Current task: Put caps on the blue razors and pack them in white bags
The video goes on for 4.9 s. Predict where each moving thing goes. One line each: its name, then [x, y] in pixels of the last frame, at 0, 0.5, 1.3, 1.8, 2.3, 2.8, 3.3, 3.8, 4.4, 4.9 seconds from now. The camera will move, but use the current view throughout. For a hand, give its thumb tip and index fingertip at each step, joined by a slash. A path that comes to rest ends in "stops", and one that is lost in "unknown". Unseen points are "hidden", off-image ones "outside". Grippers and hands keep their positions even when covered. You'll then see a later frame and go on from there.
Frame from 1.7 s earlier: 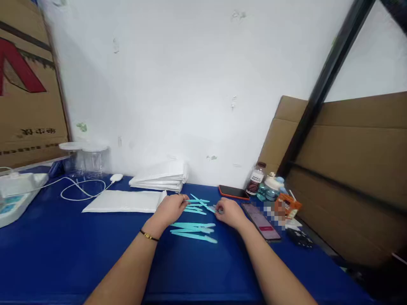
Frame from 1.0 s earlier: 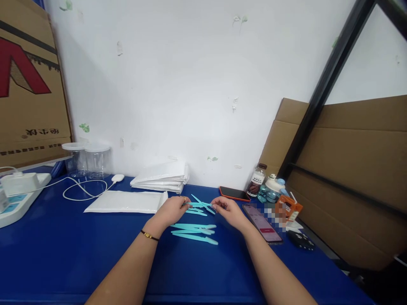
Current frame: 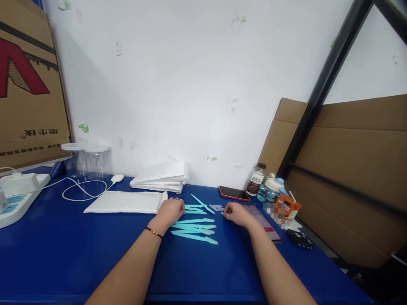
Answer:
left hand: [183, 211]/[183, 212] [186, 208]/[186, 209] [190, 214]/[190, 215] [185, 209]/[187, 207] [188, 206]/[187, 207] [193, 209]/[191, 211] [185, 208]/[186, 207] [183, 202]/[183, 207] [184, 203]/[186, 207] [190, 215]/[190, 214]
right hand: [226, 216]/[225, 216] [216, 208]/[216, 207] [210, 214]/[210, 213] [226, 210]/[222, 208] [218, 205]/[216, 206] [210, 209]/[209, 210] [213, 207]/[214, 208] [216, 204]/[215, 206] [213, 206]/[211, 208] [213, 210]/[213, 211]

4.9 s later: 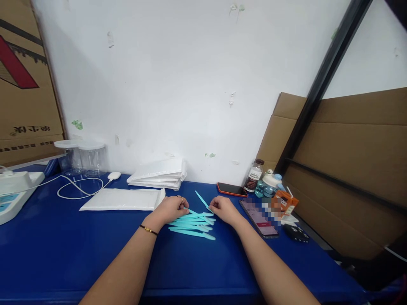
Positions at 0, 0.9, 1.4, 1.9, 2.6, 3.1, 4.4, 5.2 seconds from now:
white padded bag: [123, 199] [123, 199] [123, 199] [123, 199] [123, 199] [123, 199] [160, 197] [178, 206]
bunch of blue razors: [193, 225] [193, 225] [193, 225] [196, 223] [202, 214] [220, 202] [231, 189] [206, 171]
left hand: [187, 211]/[187, 210] [189, 200]/[188, 207] [189, 201]/[188, 206] [196, 211]/[196, 202] [192, 221]/[194, 217] [223, 215]/[224, 213] [167, 209]/[175, 186] [195, 194]/[191, 173]
right hand: [211, 206]/[211, 208] [215, 202]/[216, 203] [211, 201]/[212, 201] [207, 209]/[207, 209] [214, 195]/[211, 196] [212, 199]/[206, 201] [227, 177]/[221, 186] [189, 169]/[190, 168]

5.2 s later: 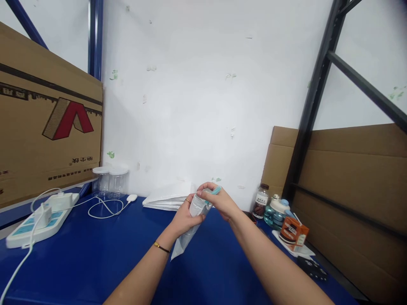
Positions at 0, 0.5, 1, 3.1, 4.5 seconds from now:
white padded bag: [189, 226] [188, 226] [198, 266] [197, 262] [215, 239]
left hand: [204, 216]/[200, 197] [200, 220]/[202, 200] outside/[199, 288] outside/[219, 277] [174, 246]/[178, 238]
right hand: [198, 193]/[199, 192] [212, 220]/[207, 206] outside outside [228, 260]/[221, 240]

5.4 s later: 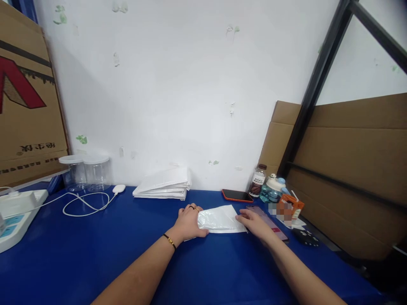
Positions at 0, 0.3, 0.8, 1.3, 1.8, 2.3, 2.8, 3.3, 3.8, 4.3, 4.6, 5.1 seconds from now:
white padded bag: [221, 219] [216, 221] [209, 221] [200, 202] [201, 194] stops
white padded bag: [163, 178] [163, 178] [163, 178] [163, 178] [163, 178] [159, 181] [157, 184] [184, 193] [189, 183] [148, 190] [150, 194] [128, 217]
bunch of blue razors: hidden hidden hidden hidden hidden hidden hidden hidden [214, 214] [205, 220] [204, 222] [216, 230]
left hand: [208, 234]/[204, 213] [208, 224]/[203, 205] [191, 204]/[189, 199] [170, 203]/[177, 198] [177, 206]/[180, 204] [179, 205]/[182, 201] [175, 186]/[178, 182] [190, 183]/[183, 170] [196, 176]/[190, 167] [135, 183]/[146, 173] [141, 191]/[142, 184] unknown
right hand: [236, 215]/[237, 211] [232, 213]/[230, 217] [221, 229]/[214, 217] [209, 207]/[204, 199] [210, 199]/[206, 193] [179, 185]/[176, 179] [186, 169]/[183, 167] [202, 205]/[200, 203] [208, 199]/[204, 211] [208, 206]/[210, 211] [207, 207]/[208, 211] [226, 208]/[223, 210]

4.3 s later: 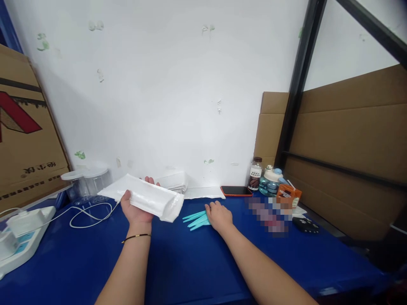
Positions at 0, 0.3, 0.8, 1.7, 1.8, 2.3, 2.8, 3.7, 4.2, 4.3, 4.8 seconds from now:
white padded bag: [144, 197] [149, 200] [128, 224] stops
bunch of blue razors: [199, 219] [197, 222] [208, 229] stops
left hand: [131, 191]/[141, 181] [139, 198]/[140, 191] unknown
right hand: [207, 205]/[210, 209] [206, 206]/[207, 210] [224, 205]/[221, 207] [215, 208]/[214, 210] [219, 206]/[218, 209] [214, 215]/[213, 213] [223, 206]/[223, 207] [221, 210]/[222, 209] [212, 218]/[214, 217] [213, 215]/[215, 215] [224, 225]/[223, 221]

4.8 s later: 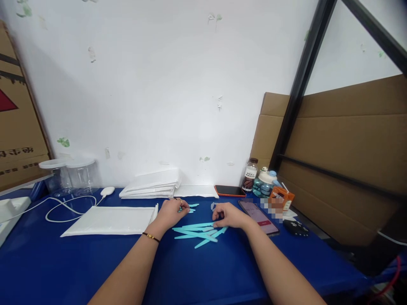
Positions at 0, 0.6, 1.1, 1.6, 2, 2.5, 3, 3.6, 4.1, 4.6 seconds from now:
blue razor: [211, 237] [211, 237] [211, 237] [211, 237] [211, 237] [211, 237] [211, 237] [211, 237] [213, 236] [203, 218]
left hand: [189, 210]/[189, 210] [193, 209]/[192, 213] [193, 223]/[193, 220] [186, 207]/[186, 211] [197, 231]/[195, 224] [193, 217]/[191, 217] [196, 226]/[196, 220] [188, 207]/[187, 211] [200, 221]/[197, 220] [197, 219]/[198, 221]
right hand: [216, 226]/[215, 221] [211, 212]/[210, 213] [208, 229]/[208, 225] [213, 212]/[212, 213] [211, 230]/[213, 226] [210, 217]/[211, 220] [212, 232]/[211, 228] [214, 211]/[212, 213] [226, 235]/[222, 230] [212, 221]/[212, 222]

